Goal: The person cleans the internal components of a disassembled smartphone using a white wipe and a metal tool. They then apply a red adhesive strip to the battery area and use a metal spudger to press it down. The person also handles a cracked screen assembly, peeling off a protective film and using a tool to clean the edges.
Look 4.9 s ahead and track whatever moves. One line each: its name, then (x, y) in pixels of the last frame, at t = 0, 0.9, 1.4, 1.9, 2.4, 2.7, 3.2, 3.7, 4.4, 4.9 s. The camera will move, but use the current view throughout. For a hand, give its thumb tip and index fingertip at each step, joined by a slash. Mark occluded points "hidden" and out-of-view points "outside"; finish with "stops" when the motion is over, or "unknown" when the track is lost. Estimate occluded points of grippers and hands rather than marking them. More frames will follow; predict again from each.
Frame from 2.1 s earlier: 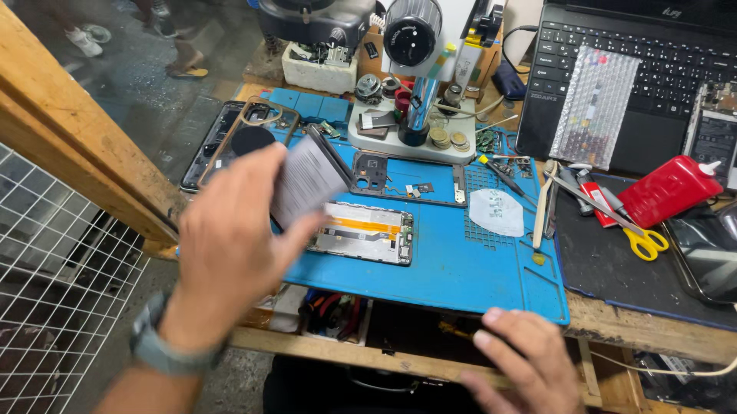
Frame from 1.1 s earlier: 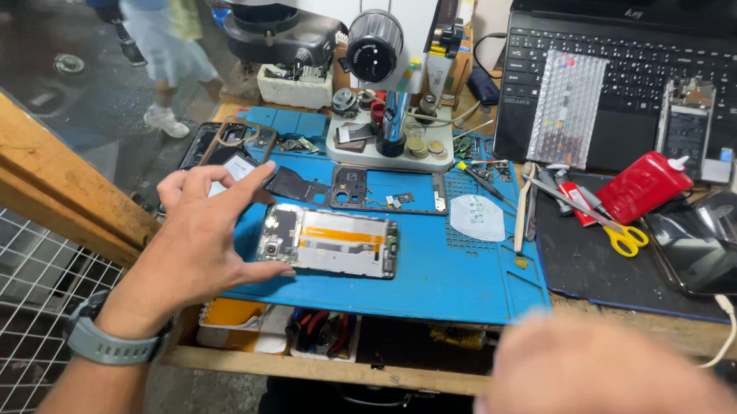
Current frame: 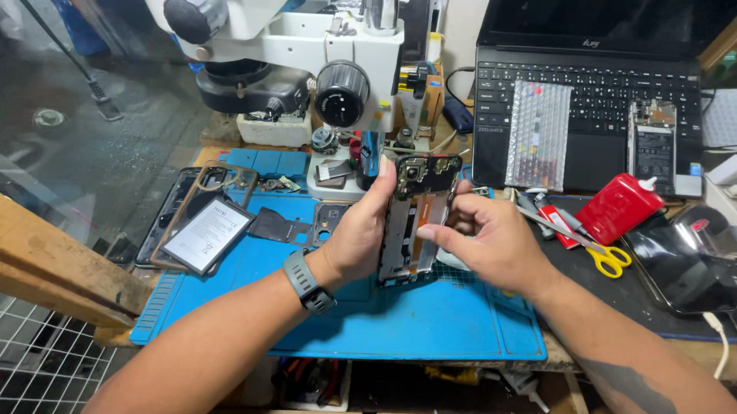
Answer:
opened smartphone with cracked screen: (417, 219) (411, 221) (410, 222) (409, 221) (410, 221) (409, 219) (405, 217) (401, 213) (403, 212) (395, 214)
left hand: (384, 159)/(456, 174) (387, 158)/(440, 145) (387, 161)/(441, 144) (385, 160)/(434, 138) (388, 164)/(435, 142) (386, 162)/(433, 140) (382, 158)/(427, 134) (382, 155)/(424, 130) (374, 154)/(416, 129) (364, 156)/(409, 127)
right hand: (427, 233)/(431, 229) (421, 210)/(428, 198) (417, 211)/(424, 202) (417, 212)/(430, 200) (415, 214)/(426, 207) (412, 210)/(425, 199) (416, 222)/(419, 217) (412, 211)/(417, 185) (395, 304)/(398, 293) (427, 345)/(431, 305)

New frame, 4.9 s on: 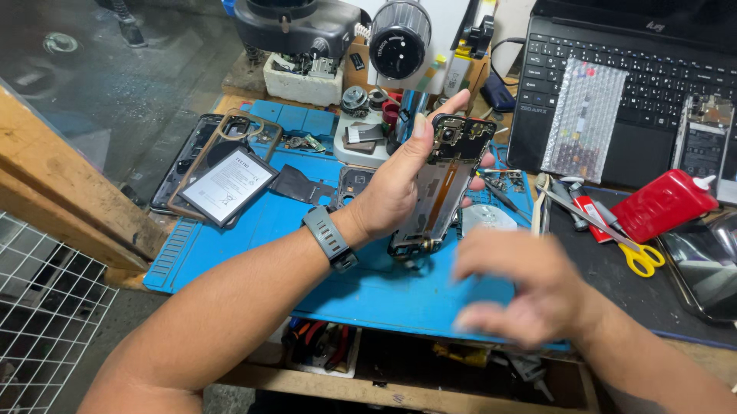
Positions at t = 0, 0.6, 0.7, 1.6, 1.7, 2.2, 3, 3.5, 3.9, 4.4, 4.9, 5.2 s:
opened smartphone with cracked screen: (442, 186) (396, 264) stops
cream-handled brush: hidden hidden hidden (568, 238) (568, 238) (568, 238) (568, 238) (568, 238) (559, 209) (622, 231) (593, 284) (585, 279)
left hand: (420, 116)/(466, 91) (514, 320)/(538, 232) (566, 301)/(626, 199) (515, 135)/(535, 81) (514, 139)/(533, 84) (512, 141)/(531, 88) (370, 399)/(410, 370) outside/(422, 346) (357, 338)/(435, 281) (333, 353)/(381, 253) (300, 384)/(359, 277) (306, 395)/(367, 302)
right hand: (468, 326)/(474, 285) (561, 170)/(551, 141) (588, 161)/(572, 118) (522, 162)/(531, 118) (520, 161)/(528, 125) (520, 155)/(526, 136) (673, 208)/(685, 167) (570, 250)/(584, 235) (565, 224)/(576, 229) (650, 255)/(645, 223) (608, 296)/(612, 269) (585, 223)/(592, 203)

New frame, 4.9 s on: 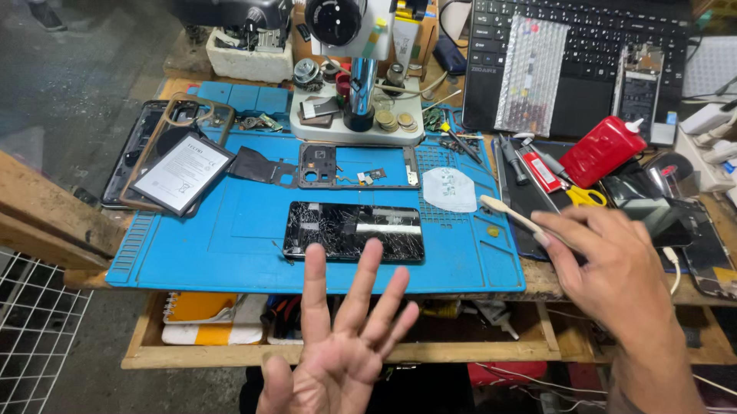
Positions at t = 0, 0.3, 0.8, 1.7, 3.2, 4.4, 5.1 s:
curved metal tweezers: (541, 183) (541, 183) (541, 183) (494, 287) (389, 346) (398, 349) (465, 318)
left hand: (261, 348)/(315, 245) (272, 360)/(328, 270) (255, 361)/(314, 279) (250, 354)/(296, 265) (242, 348)/(288, 262) (242, 349)/(286, 262) (239, 353)/(284, 262)
right hand: (547, 234)/(548, 209) (524, 171)/(530, 152) (499, 164)/(514, 162) (555, 288)/(544, 275) (406, 369)/(401, 329) (406, 364)/(403, 324) (436, 318)/(423, 317)

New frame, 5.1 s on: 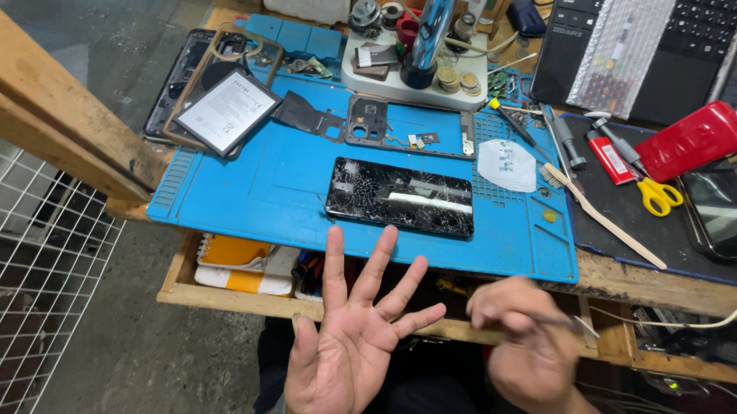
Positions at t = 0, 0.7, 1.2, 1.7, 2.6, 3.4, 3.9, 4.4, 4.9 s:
opened smartphone with cracked screen: (400, 198) (400, 198) (400, 198) (400, 198) (400, 198) (419, 203) (501, 113) (458, 123) (450, 112)
curved metal tweezers: (553, 321) (480, 298) (490, 293) (523, 319) (562, 345) (556, 188) (624, 183) stops
left hand: (292, 319)/(336, 227) outside/(381, 335) outside/(349, 276) (200, 266)/(287, 165) (163, 182)/(293, 71) (412, 241)/(463, 132) (481, 127)/(529, 95) (438, 139)/(477, 119) (429, 131)/(480, 95)
right hand: (494, 309)/(477, 306) (440, 302)/(434, 295) (448, 297)/(441, 296) (490, 321)/(489, 339) (521, 353)/(529, 323) (565, 203)/(558, 177) (596, 156)/(637, 102) (465, 187)/(476, 154) (463, 188)/(444, 169)

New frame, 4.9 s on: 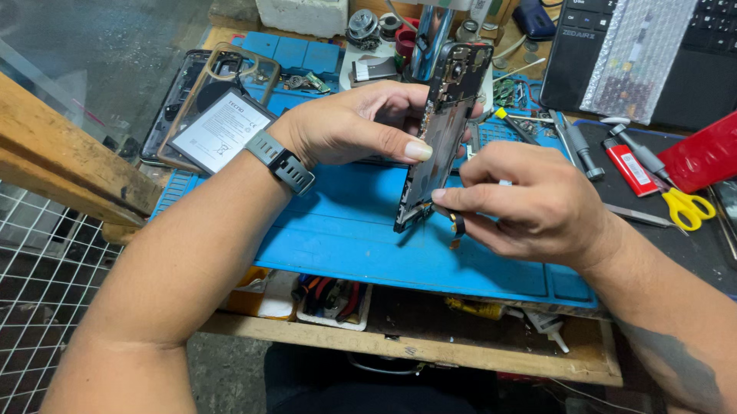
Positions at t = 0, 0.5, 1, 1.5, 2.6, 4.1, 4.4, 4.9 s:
opened smartphone with cracked screen: (443, 136) (442, 137) (447, 148) (458, 154) (458, 166) (543, 245) (558, 237) (472, 361)
left hand: (419, 160)/(475, 116) (418, 163)/(473, 116) (431, 176)/(469, 135) (417, 225)/(456, 175) (421, 230)/(454, 183) outside/(512, 350) outside outside/(262, 390)
right hand: (460, 216)/(437, 199) (501, 190)/(486, 168) (439, 197)/(428, 128) (443, 204)/(447, 127) (440, 207)/(456, 128) (653, 275)/(639, 262) (672, 273)/(642, 269) (577, 355)/(557, 339)

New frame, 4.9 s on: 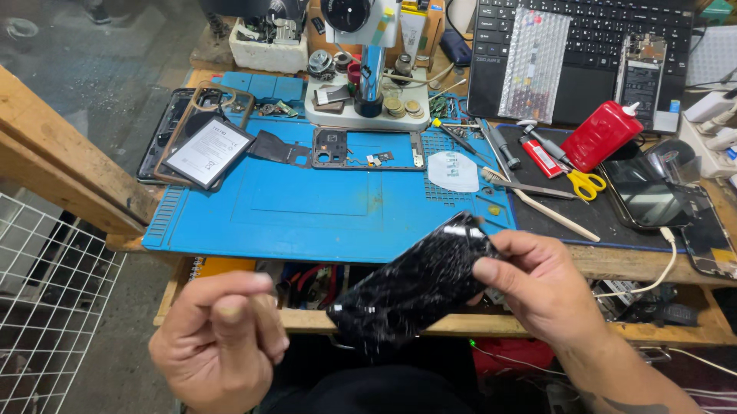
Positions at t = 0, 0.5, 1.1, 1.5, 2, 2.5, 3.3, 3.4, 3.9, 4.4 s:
opened smartphone with cracked screen: (415, 285) (402, 356) (404, 366) (372, 309) (383, 319) (397, 333) (396, 347) (397, 346) (395, 344) (396, 341)
curved metal tweezers: (532, 189) (532, 189) (532, 189) (518, 191) (586, 184) (481, 260) (465, 283) (465, 288) (447, 297) (442, 310)
left hand: (236, 317)/(258, 291) (352, 294)/(353, 242) (381, 316)/(435, 304) (328, 244)/(398, 239) (330, 243)/(407, 240) (367, 264)/(428, 267) (366, 272)/(429, 279) (367, 274)/(429, 280) (371, 283)/(429, 284) (373, 294)/(429, 293)
right hand: (484, 267)/(472, 260) (444, 327)/(441, 323) (438, 344)/(427, 304) (520, 193)/(527, 186) (638, 186)/(604, 178) (477, 277)/(475, 249) (454, 286)/(454, 268) (450, 290)/(452, 269) (439, 303)/(446, 282) (428, 314)/(436, 291)

